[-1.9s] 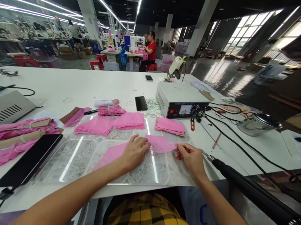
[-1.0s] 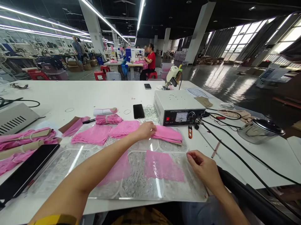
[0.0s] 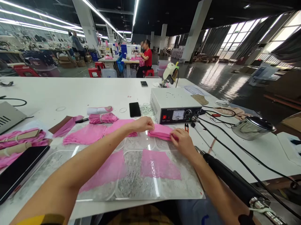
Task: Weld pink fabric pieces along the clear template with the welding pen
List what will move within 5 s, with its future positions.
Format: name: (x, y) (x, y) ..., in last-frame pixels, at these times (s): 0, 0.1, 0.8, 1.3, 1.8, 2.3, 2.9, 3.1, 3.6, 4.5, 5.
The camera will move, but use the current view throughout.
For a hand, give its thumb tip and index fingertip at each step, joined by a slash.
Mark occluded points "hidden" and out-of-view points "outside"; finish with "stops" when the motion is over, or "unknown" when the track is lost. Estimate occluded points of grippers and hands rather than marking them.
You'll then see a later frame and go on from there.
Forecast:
plain pink fabric piece: (161, 131) (163, 133) (156, 163) (156, 163) (156, 163) (155, 170) (156, 167) (156, 167) (152, 165) (156, 164) (152, 166)
plain pink fabric piece: (161, 130) (163, 132) (155, 162) (156, 162) (155, 162) (153, 161) (112, 167) (102, 176) (119, 170) (131, 162) (112, 169)
left hand: (155, 131)/(154, 130) (152, 139)/(150, 141) (145, 168)/(145, 172) (145, 169)/(145, 172) (143, 173)/(145, 174) (142, 167)/(144, 171) (123, 145)/(127, 157) (118, 155)/(117, 162) (120, 169)/(129, 163) (133, 176)/(144, 170) (107, 160)/(113, 148)
right hand: (171, 135)/(169, 136) (172, 144)/(169, 145) (154, 175)/(152, 175) (151, 173)/(151, 176) (151, 172)/(151, 177) (165, 168)/(163, 168) (121, 162)/(118, 165) (111, 173)/(100, 174) (154, 160)/(155, 161) (172, 164)/(174, 169) (143, 162)/(142, 165)

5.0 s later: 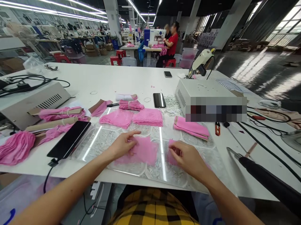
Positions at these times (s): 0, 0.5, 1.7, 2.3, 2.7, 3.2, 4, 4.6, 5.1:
black welding pen: (268, 181) (268, 181) (268, 181) (268, 181) (268, 181) (268, 181) (268, 181) (290, 184) outside
plain pink fabric piece: (142, 150) (139, 152) (137, 150) (148, 152) stops
left hand: (139, 141)/(141, 132) (129, 152)/(133, 142) (124, 159)/(129, 155) (158, 155)/(167, 155) (166, 156)/(179, 157) (167, 156)/(176, 157) (174, 154)/(185, 155) (189, 164)/(203, 165) (188, 162)/(199, 165)
right hand: (172, 150)/(170, 152) (158, 142)/(155, 145) (156, 157)/(155, 160) (216, 168)/(211, 165) (217, 180)/(209, 172) (217, 180)/(212, 174) (227, 180)/(222, 173) unknown

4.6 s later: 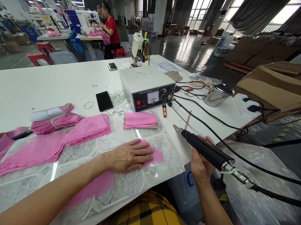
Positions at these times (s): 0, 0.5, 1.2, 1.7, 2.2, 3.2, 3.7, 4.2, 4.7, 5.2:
black welding pen: (209, 146) (217, 142) (225, 161) (221, 160) (220, 159) hidden hidden hidden (151, 172) (148, 173)

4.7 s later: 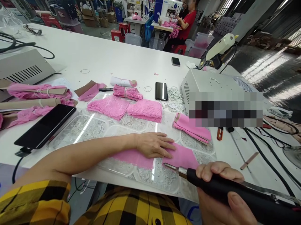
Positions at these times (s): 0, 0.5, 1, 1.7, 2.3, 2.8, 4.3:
black welding pen: (238, 194) (235, 193) (240, 197) (219, 199) (218, 200) (216, 198) (201, 184)
left hand: (164, 158)/(170, 159) (163, 158)/(170, 160) (165, 158)/(172, 155) (132, 169)/(145, 166) (127, 169)/(142, 166) (127, 168)/(141, 165) (111, 150)/(124, 150)
right hand: (232, 194)/(224, 178) (226, 189)/(219, 179) (236, 196)/(227, 179) (214, 199)/(203, 181) (206, 194)/(199, 178) (209, 194)/(199, 176) (203, 184)/(196, 172)

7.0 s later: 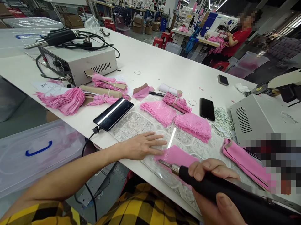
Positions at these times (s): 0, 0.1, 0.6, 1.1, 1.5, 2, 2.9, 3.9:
black welding pen: (228, 193) (224, 189) (217, 185) (228, 183) (221, 178) (265, 185) (262, 174) (248, 167)
left hand: (150, 150)/(162, 155) (150, 150)/(162, 155) (151, 150)/(162, 155) (150, 146)/(155, 153) (148, 147)/(156, 156) (152, 148)/(161, 155) (168, 158)/(176, 157) (168, 159)/(176, 157)
right hand: (220, 191)/(214, 176) (215, 186)/(210, 173) (205, 179)/(203, 171) (212, 172)/(210, 163) (207, 168)/(205, 159) (238, 167)/(239, 158) (239, 159)/(241, 152) (229, 154)/(229, 150)

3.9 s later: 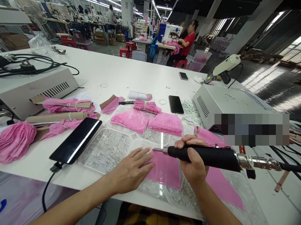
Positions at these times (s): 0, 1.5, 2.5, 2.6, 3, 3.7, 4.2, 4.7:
black welding pen: (205, 156) (253, 171) (262, 182) (262, 182) (271, 187) (267, 185) (234, 170) (231, 168)
right hand: (190, 148)/(190, 145) (232, 160)/(230, 156) (243, 174)/(237, 165) (241, 173)/(236, 166) (252, 180)/(243, 170) (244, 175)/(237, 166) (215, 160)/(213, 154) (211, 157)/(209, 151)

